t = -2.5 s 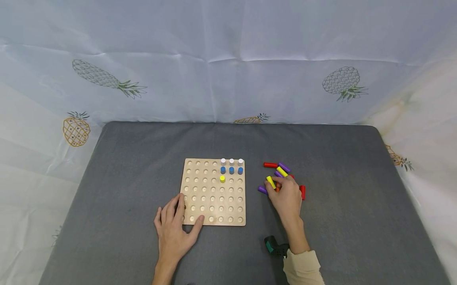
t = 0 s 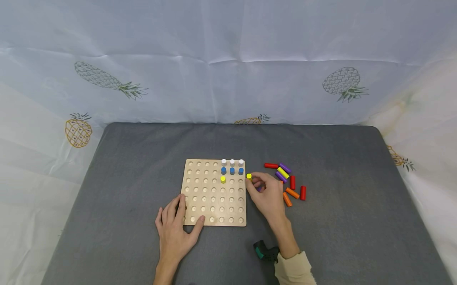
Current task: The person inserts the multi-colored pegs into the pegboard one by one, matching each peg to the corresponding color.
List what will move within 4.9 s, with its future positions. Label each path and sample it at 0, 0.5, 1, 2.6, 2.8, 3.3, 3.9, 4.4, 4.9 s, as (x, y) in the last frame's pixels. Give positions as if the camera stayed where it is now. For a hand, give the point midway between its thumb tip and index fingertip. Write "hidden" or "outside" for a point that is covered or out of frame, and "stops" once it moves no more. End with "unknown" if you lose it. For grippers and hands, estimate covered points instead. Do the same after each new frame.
yellow cylindrical peg: (249, 177) (241, 178) (237, 178) (232, 180) stops
right hand: (248, 180) (241, 180) (235, 180) (231, 181) (232, 182) (244, 180) (267, 175) (280, 172) (282, 171)

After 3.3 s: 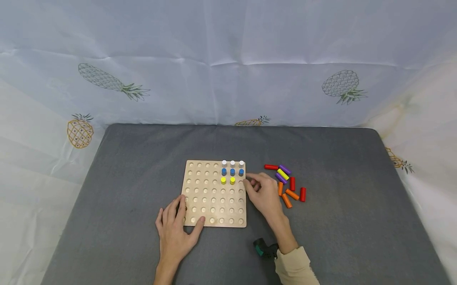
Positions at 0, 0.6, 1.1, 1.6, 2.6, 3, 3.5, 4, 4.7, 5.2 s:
yellow cylindrical peg: (283, 174) (283, 174) (283, 174) (282, 173) (282, 173) (282, 173) (281, 172) (276, 170) (264, 171) (253, 175)
right hand: (245, 181) (267, 176) (280, 173) (282, 173) (280, 174) (280, 174) (279, 173) (276, 171) (264, 173) (252, 179)

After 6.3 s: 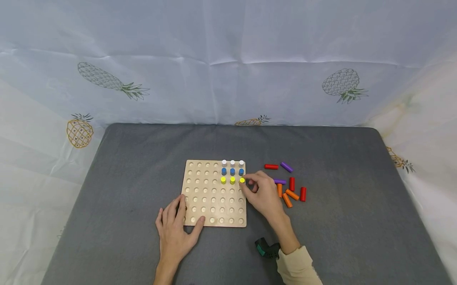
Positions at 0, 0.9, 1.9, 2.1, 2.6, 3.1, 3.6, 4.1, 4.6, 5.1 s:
purple cylindrical peg: (265, 192) (265, 192) (265, 192) (265, 192) (266, 192) (265, 191) (265, 190) (264, 190) (261, 190) (254, 189)
right hand: (242, 184) (240, 185) (253, 186) (256, 190) (260, 195) (261, 194) (261, 192) (259, 192) (254, 191) (248, 190)

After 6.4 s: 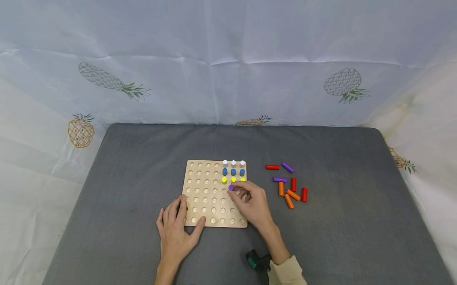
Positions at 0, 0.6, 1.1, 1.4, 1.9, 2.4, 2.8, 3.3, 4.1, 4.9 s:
right hand: (229, 192) (223, 192) (221, 193) (222, 194) (222, 193) (222, 192) (222, 193) (225, 194) (251, 186) (270, 181)

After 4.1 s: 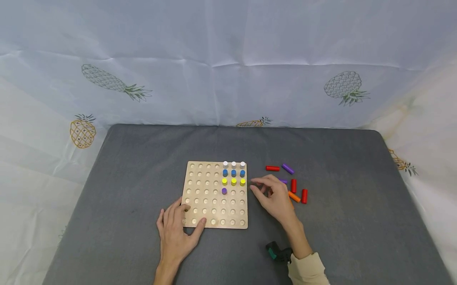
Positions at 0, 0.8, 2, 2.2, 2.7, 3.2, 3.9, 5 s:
purple cylindrical peg: (283, 181) (283, 181) (279, 181) (278, 181) (276, 180) (268, 181) (251, 183) (234, 190)
right hand: (251, 187) (270, 182) (275, 183) (274, 182) (271, 180) (263, 182) (249, 187) (231, 195)

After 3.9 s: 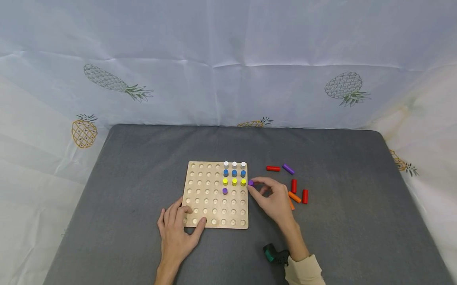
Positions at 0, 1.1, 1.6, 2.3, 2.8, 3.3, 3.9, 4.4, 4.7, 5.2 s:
purple cylindrical peg: (251, 183) (235, 190) stops
right hand: (249, 187) (232, 195) (230, 196) (231, 195) (233, 194) (244, 191) (266, 178) (280, 172) (285, 168) (287, 169)

